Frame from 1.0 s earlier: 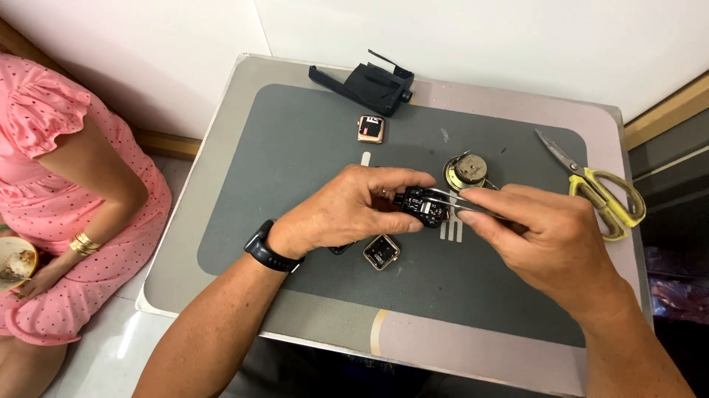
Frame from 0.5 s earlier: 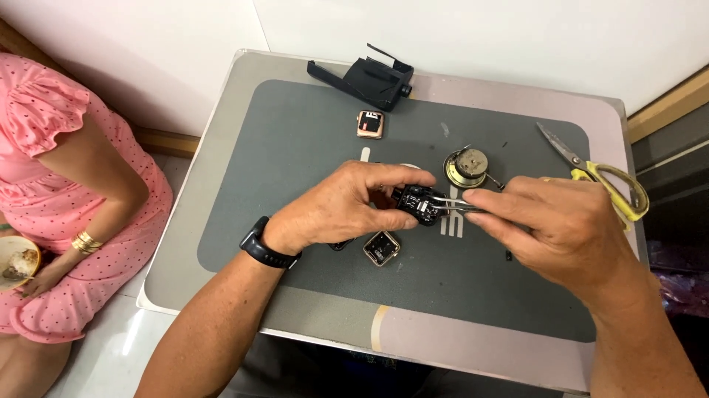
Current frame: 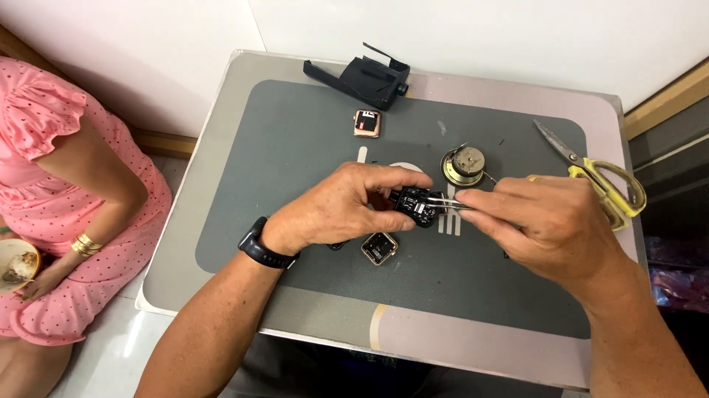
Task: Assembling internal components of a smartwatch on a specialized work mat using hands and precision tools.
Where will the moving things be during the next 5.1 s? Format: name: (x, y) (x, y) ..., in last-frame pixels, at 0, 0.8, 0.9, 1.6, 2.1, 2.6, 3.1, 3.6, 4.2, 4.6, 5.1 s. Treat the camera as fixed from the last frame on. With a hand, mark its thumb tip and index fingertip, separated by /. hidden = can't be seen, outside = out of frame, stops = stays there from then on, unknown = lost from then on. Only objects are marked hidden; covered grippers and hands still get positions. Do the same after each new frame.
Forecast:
black smartwatch body: (415, 205) (428, 207) (427, 205) (427, 201) (426, 201) (425, 202) (426, 204) (424, 201) (423, 199) (424, 198) (440, 277)
curved metal tweezers: (476, 209) (487, 209) (486, 209) (487, 205) (485, 203) (485, 205) (486, 201) (487, 202) (485, 201) (526, 179) (563, 195)
left hand: (412, 225)/(435, 186) (425, 227)/(442, 184) (426, 225)/(443, 183) (426, 219)/(437, 178) (424, 218)/(436, 178) (423, 220)/(436, 181) (424, 221)/(437, 183) (421, 217)/(434, 177) (419, 218)/(430, 177) (416, 220)/(429, 174) (431, 298)/(447, 256)
right hand: (463, 209)/(463, 198) (478, 205)/(474, 201) (477, 206)/(472, 198) (478, 201)/(475, 191) (477, 202)/(475, 191) (475, 199)/(473, 192) (478, 202)/(470, 198) (476, 203)/(472, 189) (476, 201)/(469, 190) (516, 184)/(518, 169) (559, 195)/(560, 192)

